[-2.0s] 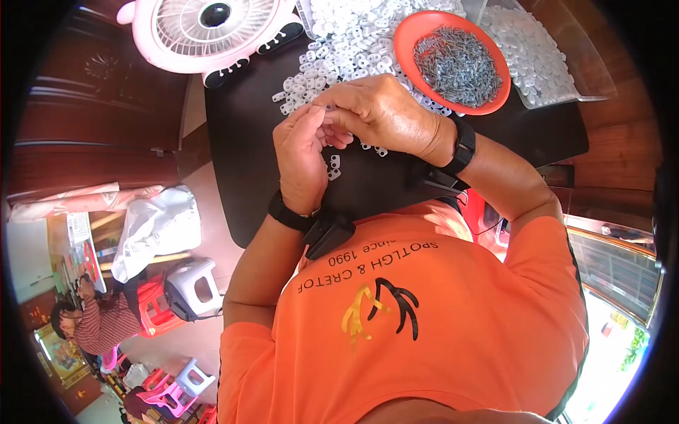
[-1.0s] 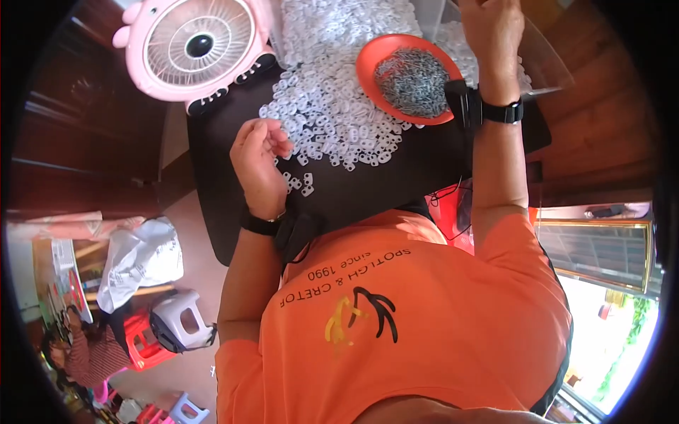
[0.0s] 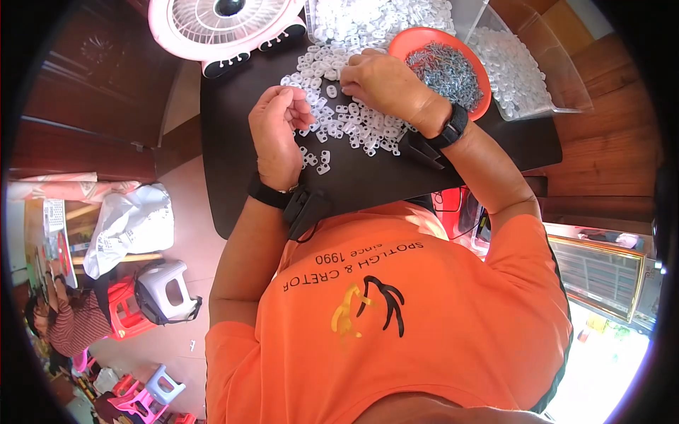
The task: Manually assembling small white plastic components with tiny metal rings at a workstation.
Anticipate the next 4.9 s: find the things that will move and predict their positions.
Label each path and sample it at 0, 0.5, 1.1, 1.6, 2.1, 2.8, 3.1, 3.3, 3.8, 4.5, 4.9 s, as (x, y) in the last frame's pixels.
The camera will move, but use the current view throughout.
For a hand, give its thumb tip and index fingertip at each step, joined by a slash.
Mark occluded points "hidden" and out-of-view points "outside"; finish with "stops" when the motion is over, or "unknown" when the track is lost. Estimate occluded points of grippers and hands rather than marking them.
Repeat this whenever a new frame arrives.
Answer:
flat white plastic plate with holes: hidden (339, 83) (319, 102) stops
left hand: (284, 92)/(301, 94) (316, 97)/(330, 102) (312, 100)/(323, 107) (314, 101)/(321, 109) unknown
right hand: (349, 89)/(347, 81) (345, 80)/(335, 76) (334, 107)/(326, 97) (382, 60)/(382, 56) (413, 65)/(417, 69) (413, 47)/(417, 49) (418, 57)/(425, 58) (417, 58)/(423, 60) (414, 61)/(417, 60) (412, 42)/(414, 40) (376, 62)/(378, 68)

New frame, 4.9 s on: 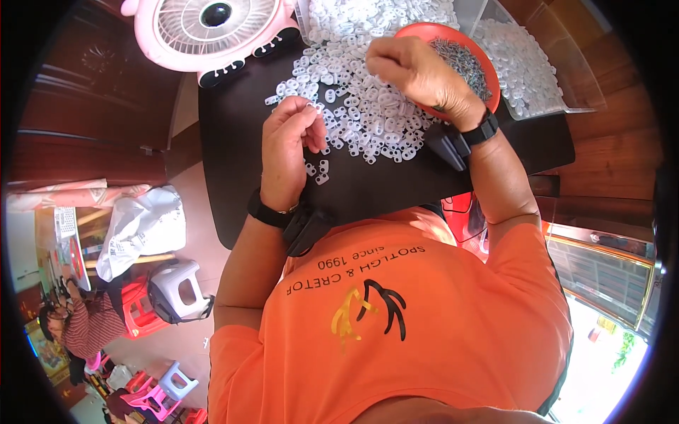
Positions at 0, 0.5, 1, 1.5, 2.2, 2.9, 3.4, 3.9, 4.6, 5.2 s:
flat white plastic plate with holes: (315, 106) (325, 110) (330, 115) (334, 120) (286, 101) (306, 104) (309, 104) (310, 105) (322, 113) (316, 113)
oval white plastic cap: (330, 95) (330, 95) (330, 95) (330, 95) (330, 95) (329, 93) (323, 110) (324, 98) (324, 100) (316, 105)
left hand: (310, 108)/(318, 116) (322, 112)/(328, 120) (327, 118)/(332, 124) (332, 122)/(334, 127) (284, 103)/(294, 109) (301, 105)/(311, 113) (300, 105)/(313, 109) (302, 107)/(314, 110) (321, 116)/(323, 125) (310, 113)/(320, 115)
right hand: (374, 63)/(378, 68) (340, 100)/(345, 100) (346, 110)/(344, 103) (346, 113)/(346, 108) (346, 93)/(342, 85) (333, 90)/(321, 89) (330, 114)/(318, 104) (332, 98)/(322, 92) (332, 100)/(321, 93) (326, 121)/(317, 105)

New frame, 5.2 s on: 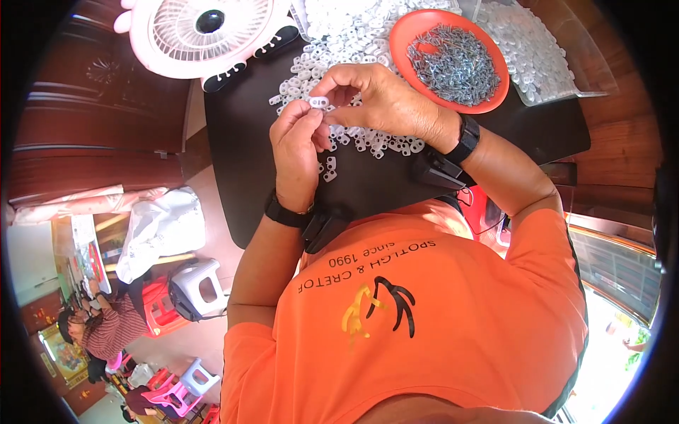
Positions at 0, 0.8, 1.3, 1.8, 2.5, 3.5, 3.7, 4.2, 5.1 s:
left hand: (313, 111)/(323, 112) (311, 104)/(330, 107) (313, 107)/(334, 113) (297, 103)/(318, 108) (298, 103)/(317, 107) (323, 104)/(336, 111) (317, 103)/(330, 112) (326, 105)/(336, 110) (314, 105)/(322, 110)
right hand: (329, 118)/(319, 102) (327, 122)/(317, 101) (331, 117)/(327, 108) outside (354, 78)/(349, 72) (334, 98)/(336, 98) (336, 97)/(334, 97) (338, 102)/(340, 98) (414, 54)/(416, 46)

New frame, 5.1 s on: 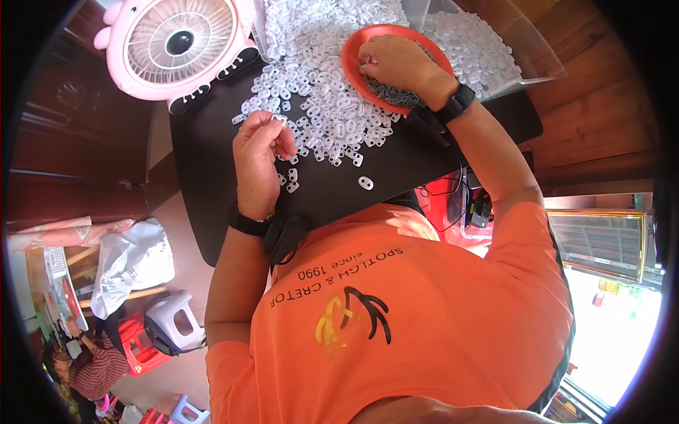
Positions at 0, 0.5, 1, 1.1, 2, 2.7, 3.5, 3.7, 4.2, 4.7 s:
flat white plastic plate with holes: (280, 119) (278, 121) (275, 122) (275, 122) (288, 121) (292, 124) (270, 115) (268, 114) (268, 119) (264, 118)
oval white plastic cap: (365, 182) (365, 182) (365, 182) (365, 182) (365, 182) (365, 182) (365, 182) (365, 175) (329, 140) (290, 105)
left hand: (275, 121)/(282, 125) (271, 123)/(276, 125) (266, 122)/(274, 122) (264, 122)/(273, 122) (290, 122)/(292, 130) (292, 127)/(295, 133) (263, 117)/(271, 121) (263, 119)/(271, 123) stops
right hand: (365, 68)/(367, 61) (369, 59)/(375, 59) (362, 60)/(367, 58) (362, 55)/(369, 54) (296, 116)/(296, 115) (299, 119)/(302, 118) (369, 170)/(372, 156) (365, 184)/(368, 172) (300, 95)/(292, 81) (297, 98)/(285, 97)

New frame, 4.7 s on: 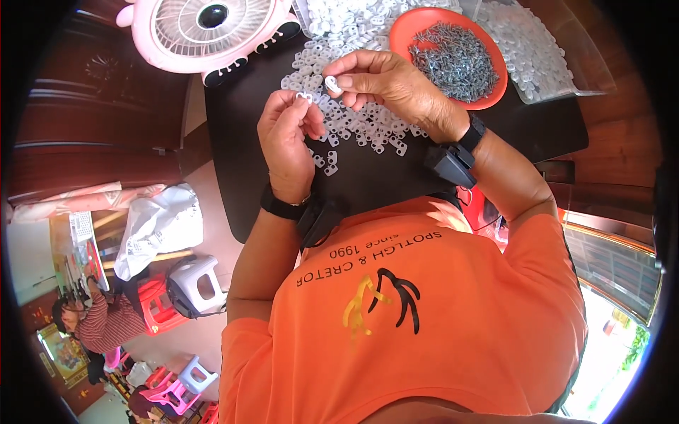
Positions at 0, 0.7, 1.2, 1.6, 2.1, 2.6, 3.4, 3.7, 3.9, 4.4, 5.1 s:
flat white plastic plate with holes: (304, 96) (323, 101) (324, 103) (324, 103) (322, 105) hidden hidden hidden hidden hidden hidden
oval white plastic cap: (333, 85) (328, 87) (330, 87) (329, 91) (323, 97) (326, 98) (333, 107) (332, 103) (337, 96) hidden hidden
left hand: (299, 98)/(306, 102) (320, 104)/(323, 109) (321, 105)/(323, 111) (322, 105)/(324, 112) (315, 104)/(322, 109) (314, 98)/(328, 101) (318, 103)/(335, 113) (317, 100)/(333, 109) (317, 98)/(333, 109) (251, 96)/(276, 103) (226, 98)/(232, 88)
right hand: (341, 78)/(328, 75) (337, 86)/(327, 79) (339, 87)/(327, 79) (337, 90)/(327, 83) (332, 111)/(321, 92) (331, 115)/(321, 89) (338, 114)/(332, 106) (333, 119)/(323, 98) (335, 115)/(326, 91) unknown

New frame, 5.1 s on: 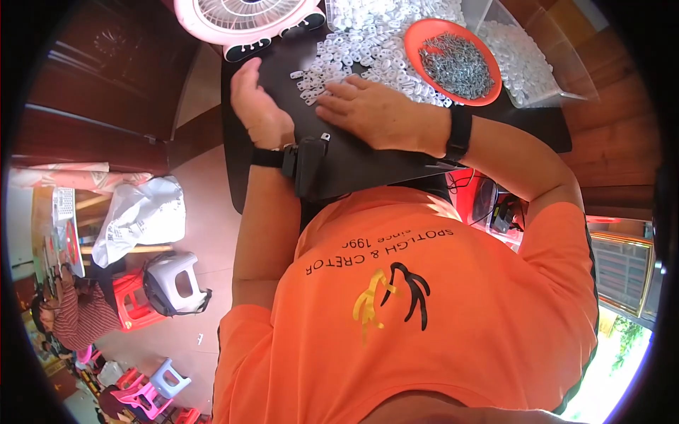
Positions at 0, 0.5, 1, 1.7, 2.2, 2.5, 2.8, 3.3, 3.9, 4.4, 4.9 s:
flat white plastic plate with holes: hidden hidden hidden (384, 75) (372, 80) (371, 87) (380, 94) (365, 84) (355, 77) (367, 85) (356, 81)
left hand: (252, 68)/(258, 60) (315, 51)/(325, 41) (304, 112)/(310, 95) (367, 69)/(373, 75) (371, 83)/(371, 91) (365, 83)/(376, 94) (373, 90)/(376, 101) (364, 88)/(362, 102) (354, 78)/(357, 92) (365, 85)/(367, 97) (356, 83)/(359, 95)
right hand: (351, 126)/(324, 110) (384, 124)/(378, 116) (369, 123)/(367, 116) (388, 64)/(383, 67) (382, 87)/(378, 87) (381, 98)/(376, 81) (390, 103)/(384, 87) (427, 44)/(431, 41) (440, 37)/(439, 32) (380, 93)/(385, 87) (382, 63)/(389, 69)

